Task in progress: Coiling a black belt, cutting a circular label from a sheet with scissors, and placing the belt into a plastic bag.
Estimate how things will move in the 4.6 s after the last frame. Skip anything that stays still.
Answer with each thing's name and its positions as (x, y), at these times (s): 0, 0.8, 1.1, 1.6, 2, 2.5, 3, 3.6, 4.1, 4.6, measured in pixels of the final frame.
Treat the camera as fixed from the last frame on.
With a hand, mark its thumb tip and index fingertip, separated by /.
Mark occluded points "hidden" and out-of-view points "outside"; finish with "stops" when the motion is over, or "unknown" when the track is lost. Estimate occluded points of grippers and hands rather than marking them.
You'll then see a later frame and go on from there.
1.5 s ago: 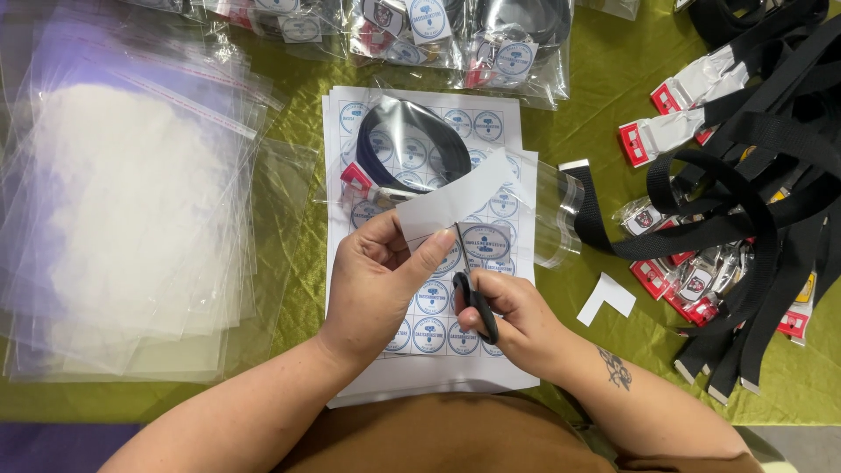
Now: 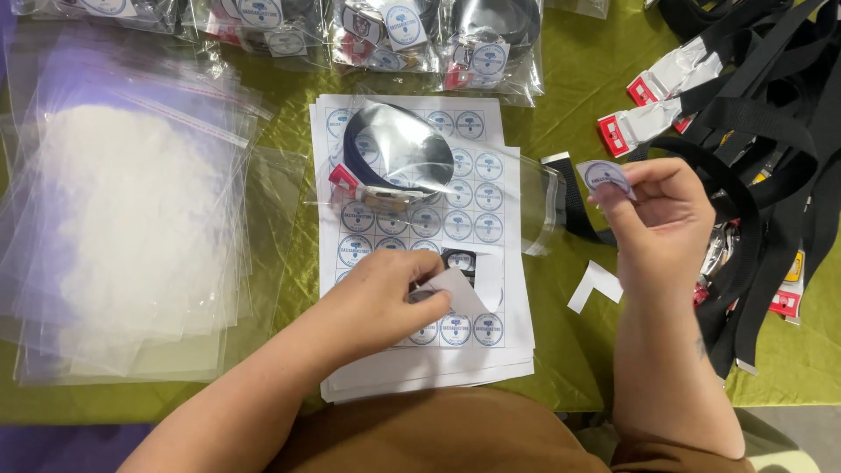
small round blue logo label: (606, 179) (485, 209) (445, 201) (409, 199) (387, 200) (378, 203) (374, 206) (375, 212) stops
clear plastic bag with coiled black belt: (420, 168) (416, 170) (411, 164) (398, 163) (391, 163) (390, 165) (393, 168) (394, 175) stops
left hand: (439, 296)/(419, 305) (362, 240)/(327, 179) (368, 234)/(332, 170) (359, 223)/(329, 170) (346, 214)/(327, 164) (345, 216)/(333, 168) (349, 218)/(335, 172) (348, 213)/(350, 197) (361, 229)/(340, 169) (371, 224)/(343, 166)
right hand: (604, 183)/(623, 183) (499, 209)/(494, 200) (449, 202)/(444, 193) (436, 201)/(427, 185) (413, 203)/(408, 192) (403, 196)/(397, 189) (398, 205)/(396, 196) (400, 218)/(394, 207) (393, 215)/(395, 206) (408, 217)/(401, 208)

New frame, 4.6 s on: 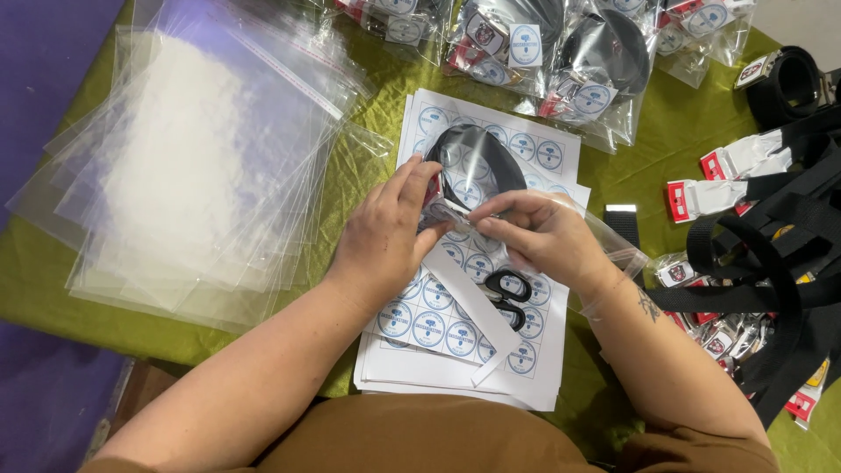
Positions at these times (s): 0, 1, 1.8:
right hand: (483, 227)/(477, 216) (474, 229)/(469, 213) (509, 236)/(506, 231)

